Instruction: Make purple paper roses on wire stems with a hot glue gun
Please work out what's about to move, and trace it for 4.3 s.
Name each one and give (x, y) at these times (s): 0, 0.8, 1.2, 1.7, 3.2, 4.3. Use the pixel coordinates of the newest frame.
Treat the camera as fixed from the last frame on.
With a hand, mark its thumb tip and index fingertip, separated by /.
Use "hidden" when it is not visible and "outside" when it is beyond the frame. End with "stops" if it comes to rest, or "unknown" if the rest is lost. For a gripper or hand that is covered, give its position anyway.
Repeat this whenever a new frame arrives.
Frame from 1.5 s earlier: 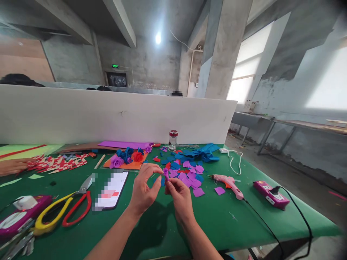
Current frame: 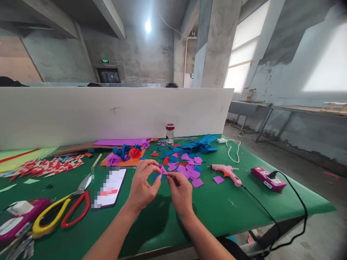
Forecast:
purple paper rose on wire stem: (163, 170) (165, 170) (164, 170) (163, 170) (164, 168) (170, 174)
left hand: (147, 174)/(149, 174) (149, 173)/(152, 172) (148, 174)/(151, 173) (147, 173)/(150, 173) (148, 174)/(150, 172) (154, 185)/(158, 182)
right hand: (157, 176)/(154, 174) (159, 175)/(154, 174) (159, 175)/(154, 174) (156, 176)/(153, 176) (155, 176)/(152, 176) (158, 181)/(154, 191)

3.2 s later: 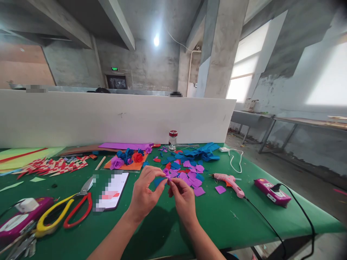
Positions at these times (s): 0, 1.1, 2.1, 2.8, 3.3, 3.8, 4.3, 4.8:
purple paper rose on wire stem: (168, 174) (173, 179) (169, 182) (168, 180) (168, 179) (167, 179) (176, 183) (178, 187)
left hand: (152, 178)/(154, 177) (158, 190)/(162, 187) (153, 178)/(157, 176) (152, 179)/(155, 177) (151, 179)/(153, 177) (152, 178)/(153, 177) (161, 186)/(164, 185) (161, 187)/(166, 187)
right hand: (158, 181)/(155, 181) (161, 187)/(156, 196) (162, 178)/(162, 181) (165, 177)/(162, 179) (159, 181)/(157, 184) (158, 182)/(156, 186) (170, 172)/(161, 178) (173, 174)/(163, 181)

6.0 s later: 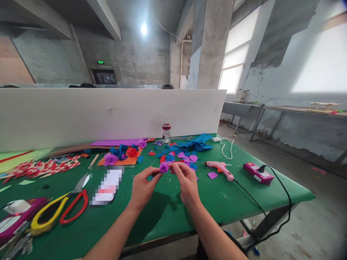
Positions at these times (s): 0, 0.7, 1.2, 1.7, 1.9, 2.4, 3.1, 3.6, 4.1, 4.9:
purple paper rose on wire stem: (164, 168) (163, 166) (166, 165) (167, 166) (157, 159) (151, 157) (157, 162) (157, 162) (154, 156) (157, 163)
left hand: (151, 172)/(152, 171) (148, 172)/(148, 173) (152, 172)/(151, 173) (152, 174)/(152, 174) (149, 169)/(146, 169) (146, 168)/(143, 167) (151, 172)/(151, 173) (152, 172)/(149, 173) (146, 168)/(145, 169) (149, 171)/(148, 172)
right hand: (162, 164)/(157, 166) (148, 173)/(150, 170) (155, 170)/(156, 167) (164, 166)/(162, 169) (161, 164)/(159, 170) (146, 178)/(145, 181) (152, 168)/(149, 167) (163, 161)/(161, 157) (178, 157)/(178, 160) (178, 159)/(177, 163)

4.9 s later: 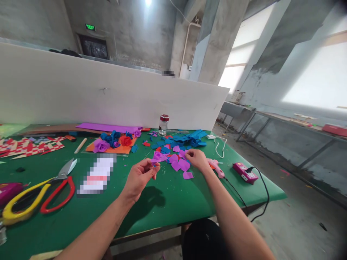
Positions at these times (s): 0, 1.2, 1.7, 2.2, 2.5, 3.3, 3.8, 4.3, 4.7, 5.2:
purple paper petal: (182, 154) (165, 177) (164, 170) (161, 177) (163, 178) (163, 178) (162, 178) (156, 189) (158, 182) (158, 178)
purple paper petal: hidden hidden hidden hidden hidden (169, 177) (165, 181) (166, 192) (170, 176) (172, 174)
left hand: (148, 165)/(146, 165) (151, 168)/(149, 170) (153, 170)/(148, 172) (153, 170)/(151, 173) (154, 173)/(152, 173) (149, 174)/(148, 174) (145, 177)/(143, 175) (138, 182)/(138, 178) (143, 166)/(139, 174) (153, 173)/(148, 173)
right hand: (174, 155)/(173, 158) (151, 174)/(151, 179) (152, 174)/(150, 174) (153, 174)/(150, 175) (154, 173)/(152, 175) (159, 168)/(159, 174) (154, 172)/(152, 160) (156, 183)/(152, 182) (151, 181)/(152, 180) (153, 174)/(155, 175)

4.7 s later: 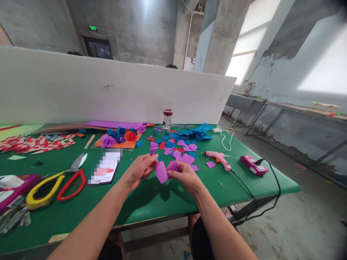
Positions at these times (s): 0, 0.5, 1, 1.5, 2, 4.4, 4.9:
scissors with red and yellow handles: (62, 181) (62, 181) (62, 181) (62, 181) (62, 181) hidden (146, 195)
purple paper petal: (161, 173) (161, 170) (163, 167) (162, 169) (163, 173) (177, 164) (174, 165)
purple paper petal: (173, 168) (175, 165) (178, 162) (175, 165) (176, 166) (180, 163) (178, 164)
left hand: (146, 157)/(142, 165) (155, 164)/(151, 165) (155, 161)/(150, 163) (152, 161)/(148, 158) (149, 159)/(147, 161) unknown
right hand: (154, 172)/(155, 171) (156, 166)/(158, 167) (158, 161)/(162, 163) (156, 168)/(158, 166) (157, 170)/(158, 166) (160, 161)/(164, 158) (157, 164)/(160, 158)

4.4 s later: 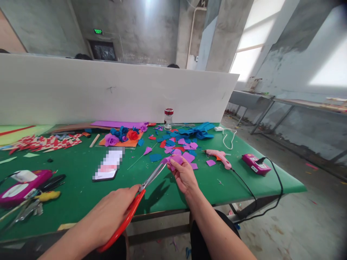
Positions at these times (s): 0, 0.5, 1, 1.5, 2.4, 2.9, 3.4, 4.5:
scissors with red and yellow handles: hidden (143, 190) (145, 187) (146, 187) (74, 170) (63, 182) (54, 185) (54, 185)
purple paper petal: (175, 162) (172, 162) (171, 163) (172, 162) (174, 182) (174, 182) (174, 182) (170, 165)
purple paper petal: (177, 160) (174, 161) (174, 161) (174, 160) (185, 157) (187, 156) (187, 156) hidden
right hand: (158, 159)/(162, 156) (154, 161)/(158, 156) (154, 162)/(157, 155) (155, 162)/(159, 155) (172, 157)/(173, 147) (165, 161)/(166, 167) (167, 166)/(166, 169) (163, 161)/(164, 163)

